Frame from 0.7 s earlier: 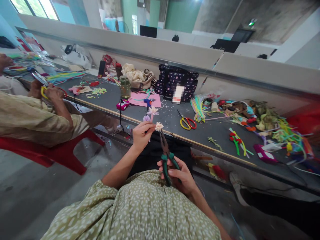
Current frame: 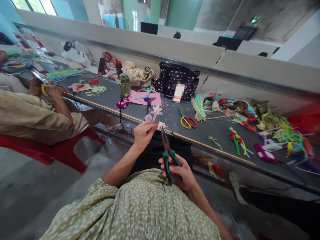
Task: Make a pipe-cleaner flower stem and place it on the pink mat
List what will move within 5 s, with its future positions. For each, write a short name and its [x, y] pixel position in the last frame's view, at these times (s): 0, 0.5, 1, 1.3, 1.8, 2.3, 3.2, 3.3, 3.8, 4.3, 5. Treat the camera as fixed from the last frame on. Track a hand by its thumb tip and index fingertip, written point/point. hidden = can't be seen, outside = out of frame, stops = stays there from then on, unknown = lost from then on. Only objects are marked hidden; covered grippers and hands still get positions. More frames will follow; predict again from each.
green-handled pliers: [167, 152] [169, 153] [172, 152] [177, 149] [179, 147] [179, 146] [186, 140] [186, 138] [173, 133] [173, 133] [168, 137]
pink pipe-cleaner flower stem: [154, 119] [155, 119] [154, 120] [155, 120] [158, 121] [158, 121] [158, 126] [158, 125] [162, 127] [164, 128] [159, 132]
right hand: [168, 168]/[169, 162] [172, 170]/[171, 163] [174, 170]/[172, 162] [176, 164]/[176, 158] [184, 161]/[179, 148] [187, 159]/[179, 149] [186, 152]/[184, 143] [183, 150]/[183, 144] [165, 145]/[170, 140] [165, 146]/[170, 142] [162, 149]/[166, 143]

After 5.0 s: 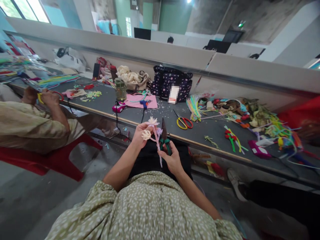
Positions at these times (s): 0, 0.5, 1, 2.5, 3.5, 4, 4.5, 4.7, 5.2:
green-handled pliers: [165, 139] [175, 138] [173, 148] [170, 148] [173, 148] stops
pink pipe-cleaner flower stem: [155, 135] [153, 132] [151, 130] [150, 132] [147, 133] stops
right hand: [159, 151]/[162, 146] [170, 150]/[171, 146] [177, 156]/[173, 150] [175, 158]/[170, 152] [178, 159]/[173, 150] [180, 157]/[173, 148] stops

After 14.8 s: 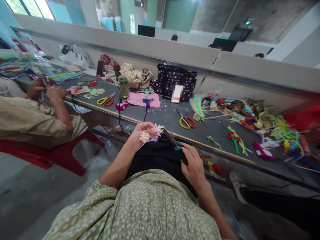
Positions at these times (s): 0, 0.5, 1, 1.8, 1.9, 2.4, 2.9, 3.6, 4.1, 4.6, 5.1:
right hand: [184, 158]/[177, 148] [186, 156]/[178, 147] [184, 157]/[177, 146] [181, 160]/[176, 148] [181, 160]/[177, 148] [180, 161]/[175, 152] [175, 161]/[173, 154] [175, 160]/[173, 155] [177, 160]/[176, 151] [179, 160]/[174, 151] [180, 162]/[176, 151]

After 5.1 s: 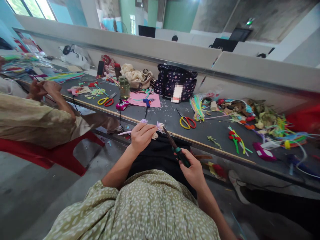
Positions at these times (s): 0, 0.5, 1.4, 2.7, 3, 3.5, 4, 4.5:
left hand: [154, 131]/[159, 130] [156, 132]/[159, 131] [148, 123]/[146, 122] [153, 125]/[150, 124] [155, 126]/[153, 126] stops

